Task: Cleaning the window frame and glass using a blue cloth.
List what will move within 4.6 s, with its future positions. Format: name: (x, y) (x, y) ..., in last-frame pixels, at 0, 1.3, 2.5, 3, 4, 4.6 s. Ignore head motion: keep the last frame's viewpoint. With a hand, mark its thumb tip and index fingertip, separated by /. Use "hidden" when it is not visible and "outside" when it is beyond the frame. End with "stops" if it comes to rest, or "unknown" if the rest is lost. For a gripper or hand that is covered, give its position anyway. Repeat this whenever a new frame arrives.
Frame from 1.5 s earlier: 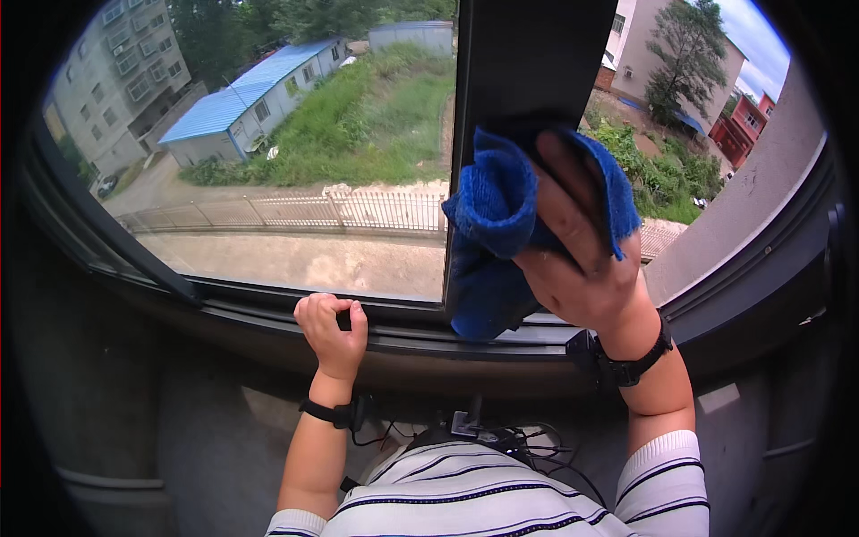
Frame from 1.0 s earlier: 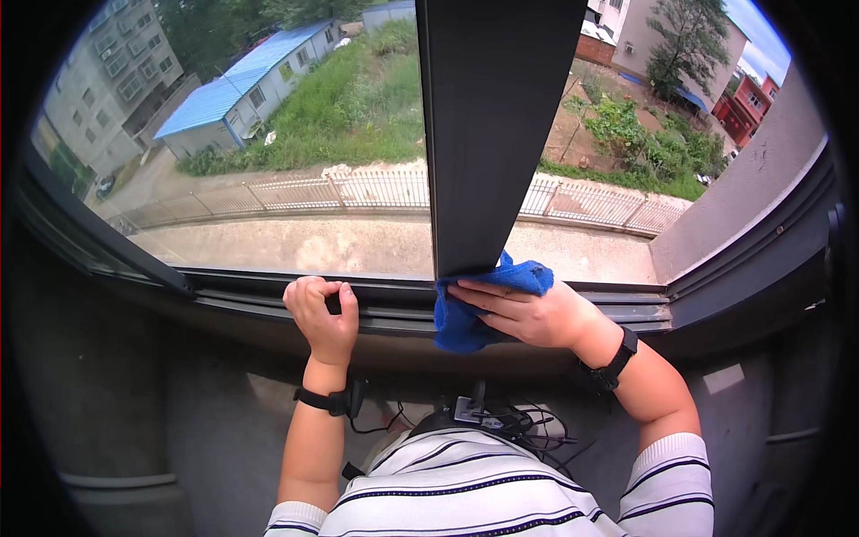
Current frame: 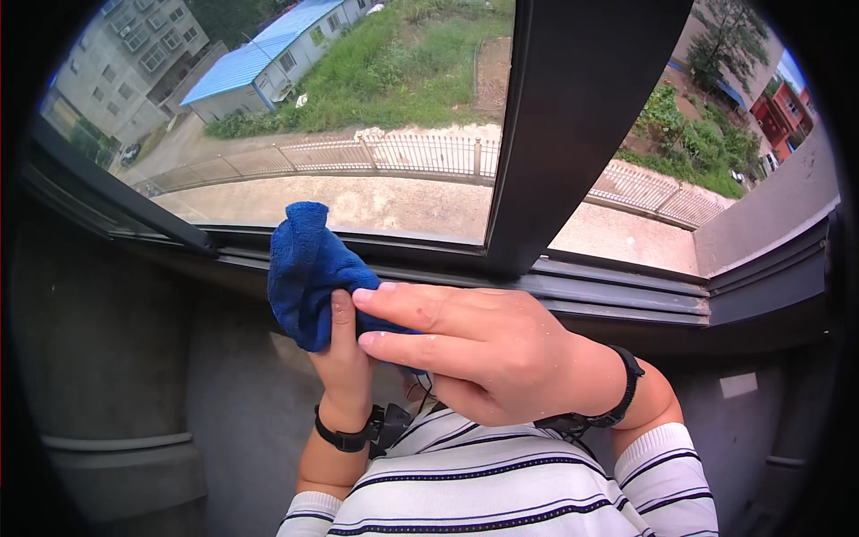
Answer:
blue cloth: (311, 279) (297, 254) (381, 219) (119, 144) (609, 243) (644, 269)
dark-framed sliding window sash: (329, 107) (278, 81) (257, 74) (252, 82) (265, 88) (265, 88)
left hand: (340, 284)/(315, 246) (311, 256)/(304, 235) (415, 210)/(422, 194) (122, 133)/(97, 138) (620, 313)/(592, 213) (619, 267)/(613, 256)
right hand: (440, 362)/(370, 343) (606, 109)/(548, 112) (618, 98)/(560, 110) (612, 98)/(554, 107) (587, 296)/(600, 226) (685, 287)/(628, 223)

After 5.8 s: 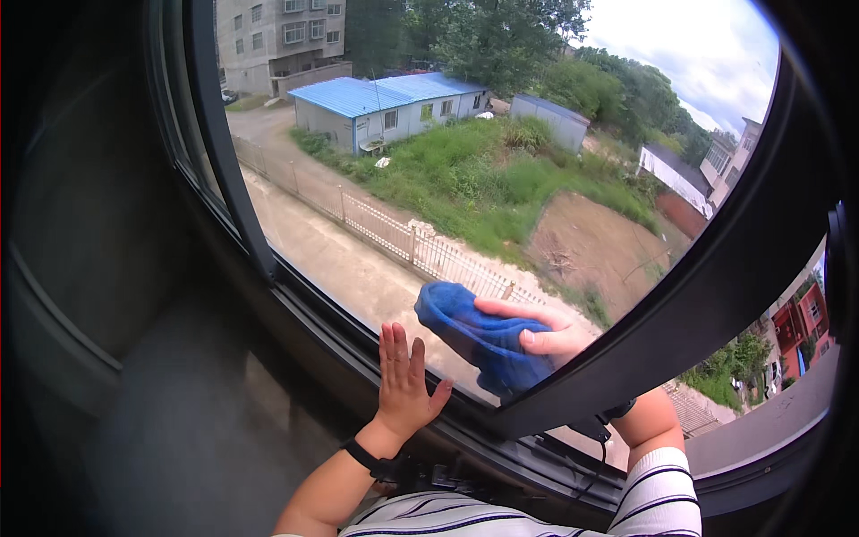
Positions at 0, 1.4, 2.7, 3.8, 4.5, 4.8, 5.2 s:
blue cloth: (483, 338) (477, 350) (344, 68) (422, 318) (460, 347) (489, 363) (503, 368)
right hand: (530, 341)/(479, 301) (512, 358)/(470, 314) (412, 12)/(346, 28) (450, 304)/(410, 288) (505, 340)/(449, 327) (540, 360)/(490, 342) (541, 362)/(491, 350)

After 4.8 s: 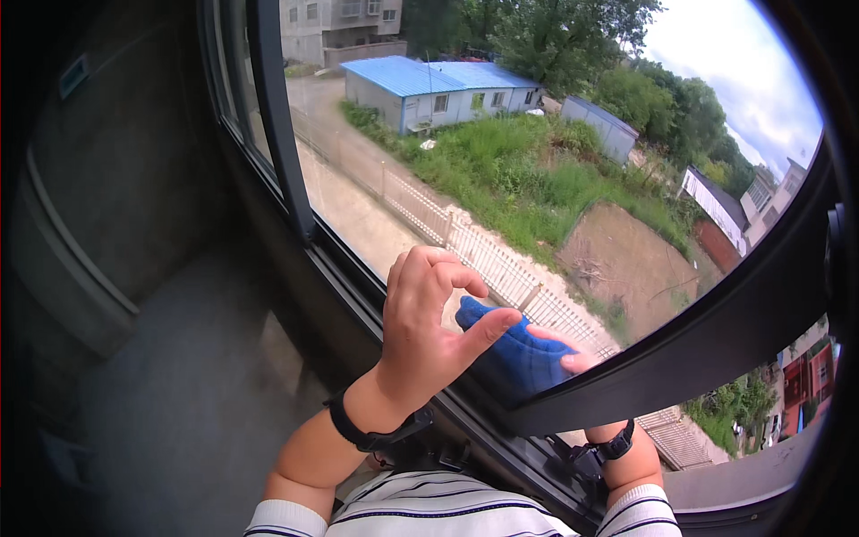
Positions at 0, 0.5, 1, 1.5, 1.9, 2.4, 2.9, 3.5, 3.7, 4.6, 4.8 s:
blue cloth: (517, 352) (529, 360) (532, 366) (533, 365) (531, 363) (516, 359) (616, 243) (520, 344) (682, 154) (435, 63) (642, 23)
left hand: (513, 316)/(472, 287) (557, 264)/(498, 260) (545, 272)/(501, 259) (545, 277)/(500, 259) (536, 274)/(503, 256) (538, 304)/(490, 270) (445, 353)/(427, 311) (445, 352)/(427, 312) unknown
right hand: (568, 356)/(520, 331) (568, 359)/(520, 339) (565, 359)/(522, 340) (569, 357)/(518, 341) (569, 359)/(519, 340) (559, 358)/(512, 343) (689, 292)/(617, 231) (576, 332)/(525, 319) (742, 194)/(700, 149) (519, 43)/outside (763, 110)/(726, 6)

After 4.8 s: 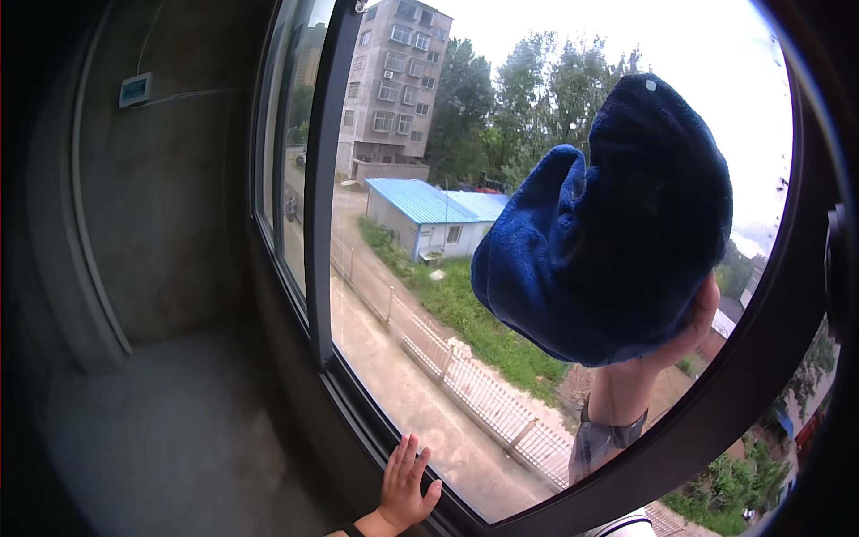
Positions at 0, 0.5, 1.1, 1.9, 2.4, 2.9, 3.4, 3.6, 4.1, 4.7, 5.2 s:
blue cloth: (617, 235) (437, 410) (620, 327) (613, 532) (396, 458) (608, 150) (649, 85) outside (574, 378) (536, 30) (685, 356)
dark-framed sliding window sash: (544, 228) (544, 228) (544, 228) (544, 228) (544, 228) (540, 161) (533, 143) (541, 137) (528, 119) (528, 134) (567, 170)
left hand: (439, 483)/(426, 447) (438, 482)/(425, 446) (434, 480)/(422, 445) outside/(519, 524) (393, 435)/(396, 383) (692, 255)/(747, 180) (685, 136)/(735, 83) unknown
right hand: (712, 284)/(693, 198) (453, 389)/(418, 356) (638, 355)/(603, 296) outside/(630, 511) outside (643, 421)/(677, 406) (637, 421)/(675, 406) (638, 425)/(674, 409) (637, 420)/(678, 406) (638, 421)/(673, 404) (690, 456)/(716, 439)

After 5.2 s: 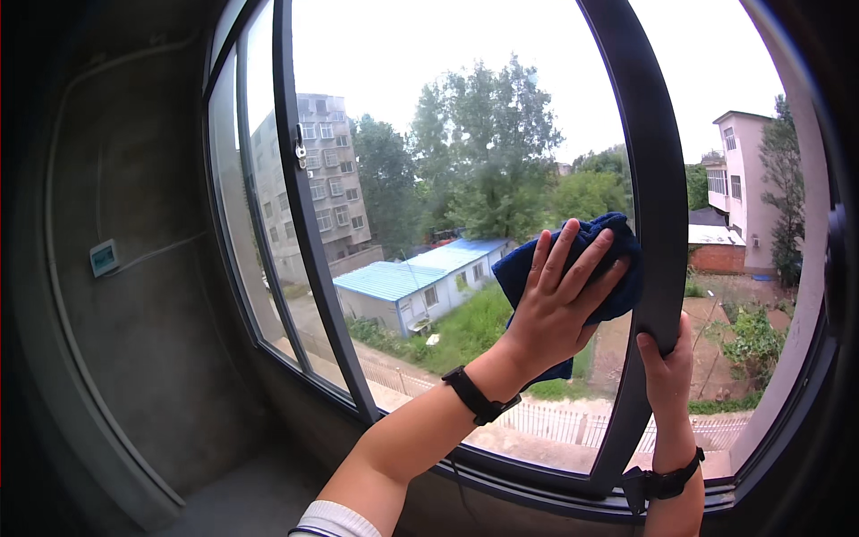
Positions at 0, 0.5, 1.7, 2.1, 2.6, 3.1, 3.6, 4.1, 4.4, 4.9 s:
blue cloth: (570, 282) (434, 117) (510, 315) (495, 341) (447, 296) (554, 317) (514, 294) (394, 322) (434, 368) (517, 384)
dark-framed sliding window sash: (463, 228) (537, 231) (517, 258) (511, 269) (517, 286) (524, 292) (545, 292) (537, 298) (517, 299) (495, 301)
left hand: (597, 305)/(624, 258) (434, 52)/(407, 38) (516, 325)/(522, 295) (494, 350)/(510, 337) (466, 288)/(438, 253) (561, 340)/(576, 311) (576, 331)/(511, 254) (379, 282)/(354, 276) (433, 348)/(399, 332) (537, 403)/(532, 370)
right hand: (640, 334)/(657, 314) (726, 339)/(731, 322) (737, 332)/(738, 328) (741, 328)/(740, 327) (741, 326)/(740, 326) (735, 323)/(734, 323) (732, 325)/(733, 323) (734, 324)/(734, 324) (742, 323)/(742, 321) (767, 321)/(763, 326)

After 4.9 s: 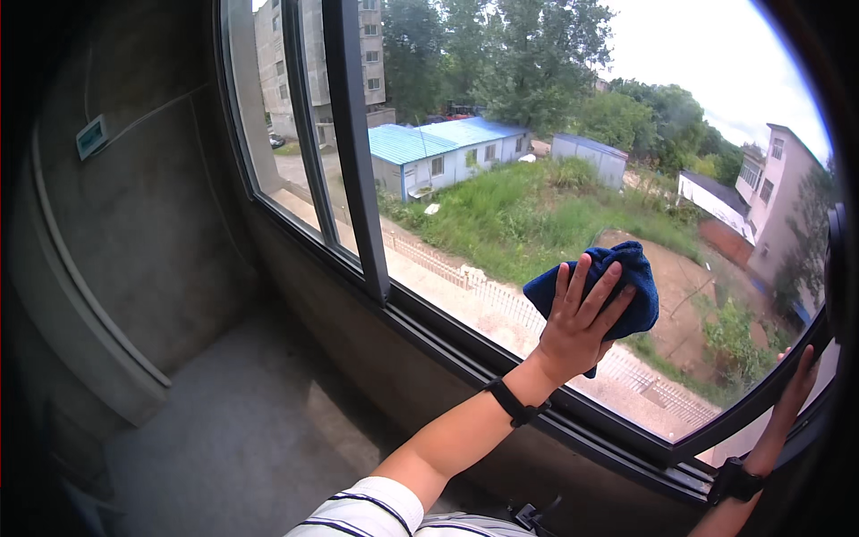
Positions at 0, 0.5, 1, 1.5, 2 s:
blue cloth: (601, 295) (390, 182) (617, 318) (407, 119) (679, 276)
dark-framed sliding window sash: (577, 181) (560, 180) (559, 171) (574, 162) (593, 135)
left hand: (613, 326)/(632, 286) (390, 150)/(358, 138) (630, 336)/(674, 327) (421, 83)/(384, 60) (686, 297)/(739, 288)
right hand: (809, 346)/(801, 347) (816, 358)/(803, 363) (814, 359)/(800, 365) (808, 358)/(799, 359) (800, 351)/(797, 345)

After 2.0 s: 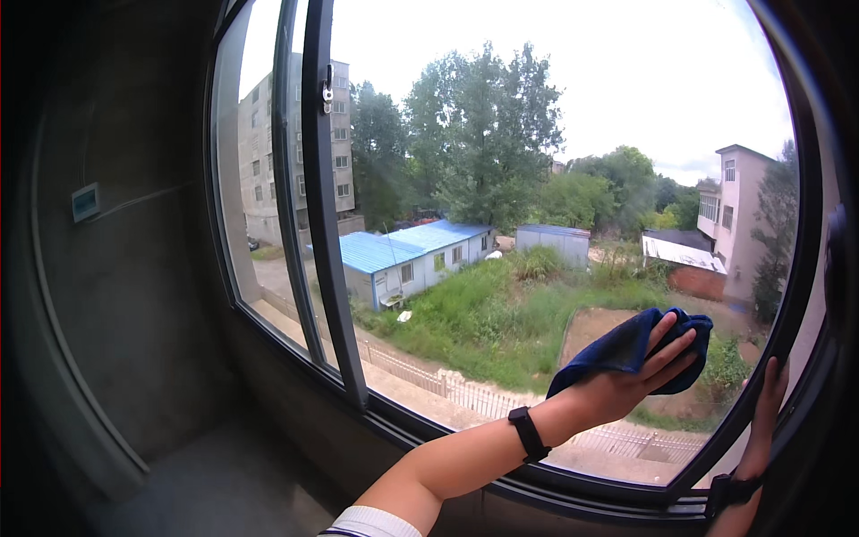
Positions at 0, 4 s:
blue cloth: (634, 354) (543, 352)
dark-framed sliding window sash: (550, 242) (552, 271)
left hand: (643, 369)/(688, 346) (570, 371)/(578, 338)

